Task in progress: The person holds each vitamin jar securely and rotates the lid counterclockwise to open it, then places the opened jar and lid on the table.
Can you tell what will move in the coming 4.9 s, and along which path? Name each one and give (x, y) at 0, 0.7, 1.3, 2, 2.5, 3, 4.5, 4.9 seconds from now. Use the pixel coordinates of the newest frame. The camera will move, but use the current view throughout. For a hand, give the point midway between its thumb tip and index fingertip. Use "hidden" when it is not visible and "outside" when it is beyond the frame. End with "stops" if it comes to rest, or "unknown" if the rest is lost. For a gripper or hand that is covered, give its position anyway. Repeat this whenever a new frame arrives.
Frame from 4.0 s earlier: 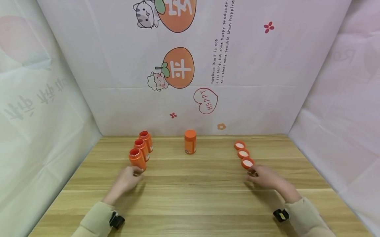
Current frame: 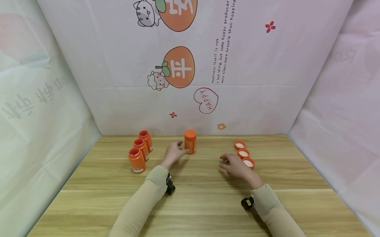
orange vitamin jar: (191, 144) (190, 144) (190, 145) (190, 147) (189, 149) (188, 152) (189, 161) (190, 163)
orange jar lid: (191, 134) (190, 134) (190, 134) (191, 137) (191, 139) (192, 142) (198, 153) (200, 156)
left hand: (189, 145) (194, 143) (195, 143) (194, 148) (193, 150) (193, 153) (194, 163) (196, 165)
right hand: (223, 161) (223, 161) (224, 161) (223, 160) (222, 160) (221, 160) (214, 158) (212, 156)

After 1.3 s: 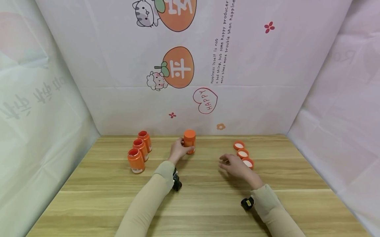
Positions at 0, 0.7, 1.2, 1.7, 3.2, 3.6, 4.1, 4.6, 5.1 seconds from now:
orange vitamin jar: (189, 145) (189, 147) (188, 150) (188, 152) (188, 162) (189, 164) (194, 167) (195, 168) (197, 168)
orange jar lid: (189, 134) (190, 137) (191, 139) (191, 142) (197, 154) (199, 156) (204, 161) (205, 163) (207, 163)
left hand: (194, 144) (194, 148) (193, 151) (192, 153) (194, 163) (195, 165) (200, 169) stops
right hand: (223, 161) (222, 161) (221, 160) (221, 160) (214, 158) (211, 156) (205, 156) stops

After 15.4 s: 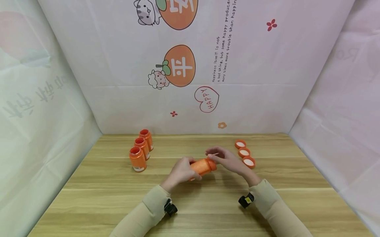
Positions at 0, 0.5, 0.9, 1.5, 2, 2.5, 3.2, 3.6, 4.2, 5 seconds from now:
orange vitamin jar: (200, 168) (200, 167) (199, 167) (199, 167) (199, 167) (199, 168) (199, 167) (198, 167) (196, 165) (187, 163)
left hand: (204, 171) (203, 171) (203, 171) (203, 171) (203, 172) (203, 172) (203, 171) (202, 171) (201, 169) (193, 167)
right hand: (212, 154) (211, 159) (212, 160) (212, 161) (212, 163) (213, 164) (215, 163) (215, 161) (216, 159) (221, 159)

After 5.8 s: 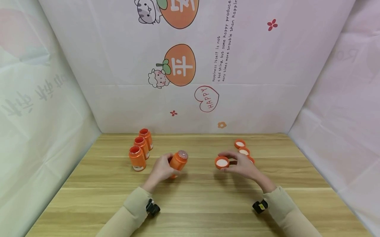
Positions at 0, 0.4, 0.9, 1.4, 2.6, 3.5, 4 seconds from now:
orange vitamin jar: (178, 163) (173, 165) (167, 166) (162, 167) (151, 170) (141, 172) (136, 172)
orange jar lid: (222, 163) (226, 167) (232, 170) (238, 172) (248, 174) (251, 174) (252, 174)
left hand: (183, 166) (178, 166) (173, 166) (167, 166) (155, 169) (145, 172) (141, 174)
right hand: (224, 162) (228, 168) (234, 171) (240, 171) (250, 174) (253, 174) (254, 174)

